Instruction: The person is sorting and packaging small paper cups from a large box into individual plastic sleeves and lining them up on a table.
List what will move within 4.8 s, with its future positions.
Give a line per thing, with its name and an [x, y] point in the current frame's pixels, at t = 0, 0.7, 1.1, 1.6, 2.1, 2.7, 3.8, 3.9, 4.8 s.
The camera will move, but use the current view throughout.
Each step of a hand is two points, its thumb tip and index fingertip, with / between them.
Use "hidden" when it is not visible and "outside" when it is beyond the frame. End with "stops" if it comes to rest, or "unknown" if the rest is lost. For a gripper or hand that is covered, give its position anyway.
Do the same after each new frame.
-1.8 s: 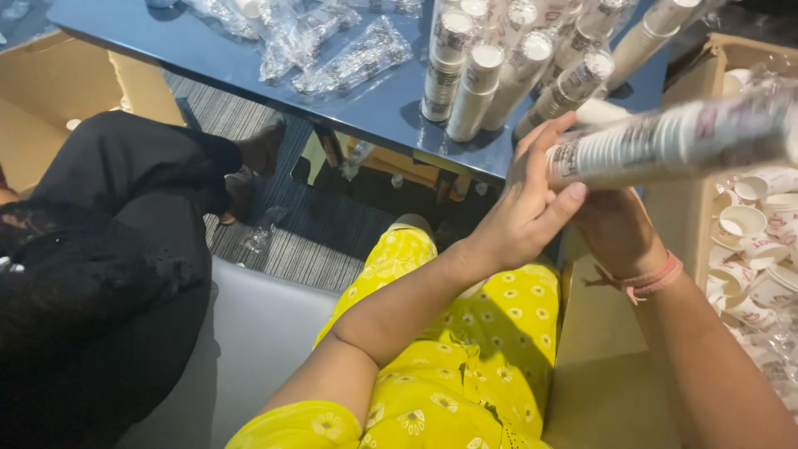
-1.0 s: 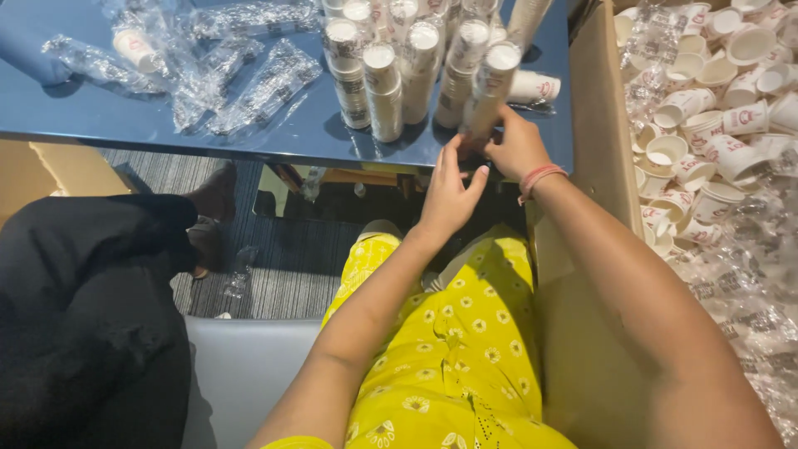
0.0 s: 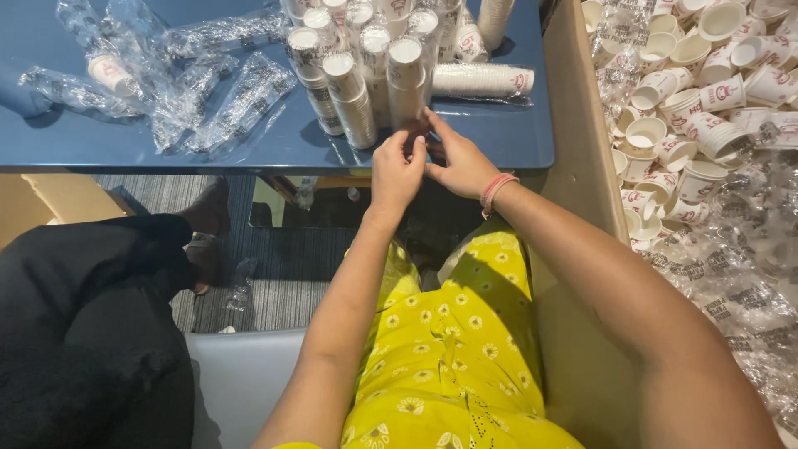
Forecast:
small white paper cup: hidden hidden [693, 118] [511, 126] [507, 132] [506, 134] [508, 130] [509, 129] [500, 124]
small white paper cup: hidden hidden hidden hidden hidden [709, 99] [527, 116] [512, 117] [501, 120]
left hand: [421, 137]/[420, 130] [430, 150]/[432, 137] [496, 157]/[499, 127] [525, 148]/[525, 95] [522, 154]/[519, 101] [519, 164]/[522, 89] [504, 151]/[507, 65] [509, 153]/[506, 65] [512, 151]/[503, 69]
right hand: [422, 166]/[426, 105] [622, 106]/[617, 83] [674, 125]/[694, 125] [522, 119]/[518, 129] [621, 179]/[618, 152] [697, 117]/[717, 109] [506, 138]/[505, 101] [526, 132]/[520, 87] [686, 67]/[717, 47]

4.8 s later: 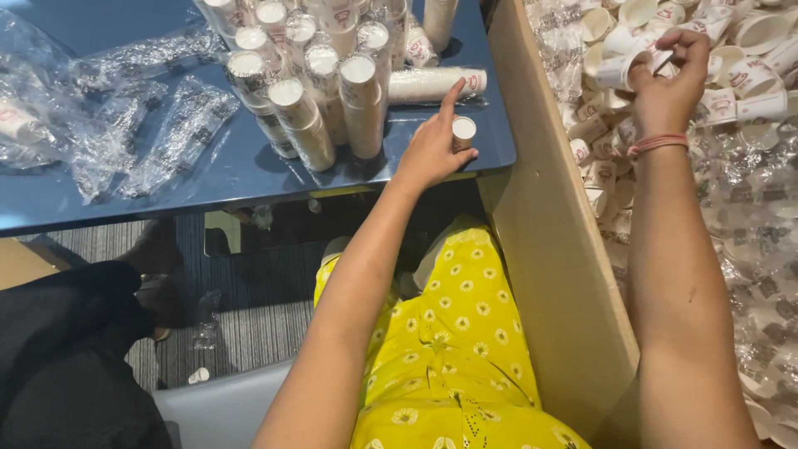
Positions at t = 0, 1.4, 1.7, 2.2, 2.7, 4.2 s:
small white paper cup: [463, 132] [468, 133] [468, 142] [470, 143] [477, 145] [471, 134]
white paper cup with red print: [630, 69] [491, 99] [465, 116] [483, 112] [481, 117] [489, 101]
left hand: [477, 158]/[459, 78] [490, 158]/[476, 95] [461, 137]/[465, 93] [470, 137]/[470, 99] [475, 158]/[468, 90] [474, 157]/[467, 85]
right hand: [633, 63]/[660, 43] [509, 100]/[514, 92] [481, 138]/[487, 124] [476, 134]/[478, 100] [488, 120]/[481, 93] [491, 113]/[486, 86]

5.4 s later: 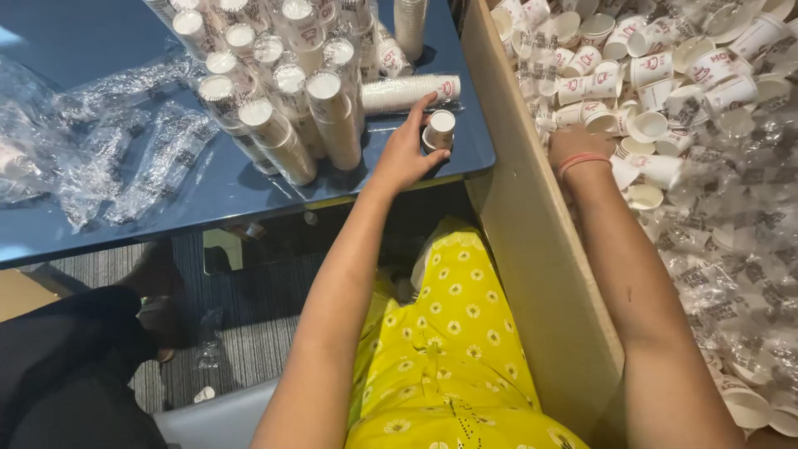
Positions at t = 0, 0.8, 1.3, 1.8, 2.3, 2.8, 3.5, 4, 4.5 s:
few nested paper cups with red print: hidden [478, 59] [451, 100] [438, 109] [458, 79] [459, 83] [451, 82] [454, 79] [438, 116]
left hand: [448, 159]/[432, 92] [449, 156]/[431, 93] [444, 143]/[432, 100] [445, 137]/[428, 101] [447, 135]/[429, 106] [446, 138]/[426, 101] [447, 138]/[427, 106] [449, 135]/[431, 108] [458, 149]/[408, 77]
right hand: [558, 142]/[561, 138] [477, 78]/[510, 31] [449, 114]/[457, 76] [437, 113]/[455, 91] [453, 81]/[473, 58] [444, 102]/[462, 64] [438, 103]/[456, 68] [441, 93]/[460, 63] [469, 96]/[479, 64]

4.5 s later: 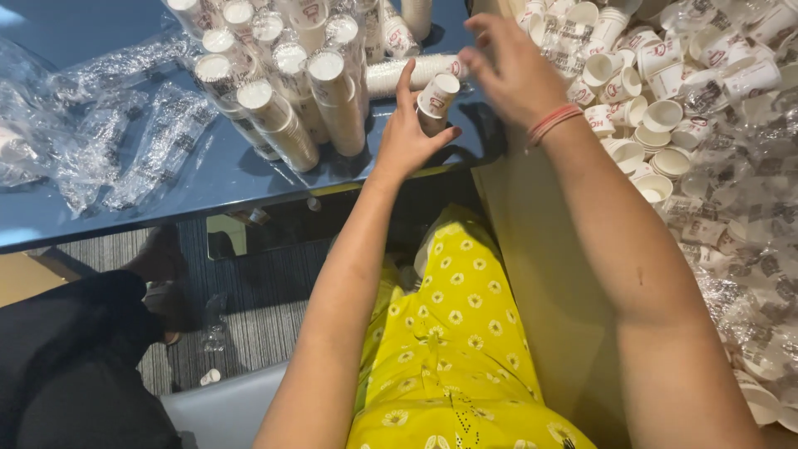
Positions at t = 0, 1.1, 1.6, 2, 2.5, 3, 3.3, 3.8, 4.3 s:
few nested paper cups with red print: [438, 96] [432, 109] [437, 123] hidden hidden hidden hidden hidden hidden
white paper cup with red print: hidden [470, 43] [439, 112] [442, 121] [443, 118] [445, 114] [444, 115] hidden hidden
nested paper cups with red HOT print: hidden hidden hidden hidden [580, 168] [579, 95] [463, 83] [437, 105] [448, 84]
small white paper cup with red logo: hidden hidden hidden hidden hidden [540, 108] [410, 140] [400, 239] hidden
left hand: [459, 131]/[406, 55] [452, 124]/[434, 99] [453, 138]/[438, 97] [459, 145]/[437, 103] [459, 146]/[438, 101] [461, 144]/[435, 94] [462, 143]/[447, 98] [450, 135]/[434, 92] [452, 131]/[438, 92]
right hand: [469, 73]/[480, 39] [469, 49]/[472, 23] [462, 120]/[468, 89] [580, 208]/[579, 167] [574, 204]/[568, 171] [577, 118]/[579, 64] [463, 110]/[460, 69] [445, 122]/[433, 76] [452, 103]/[455, 75]

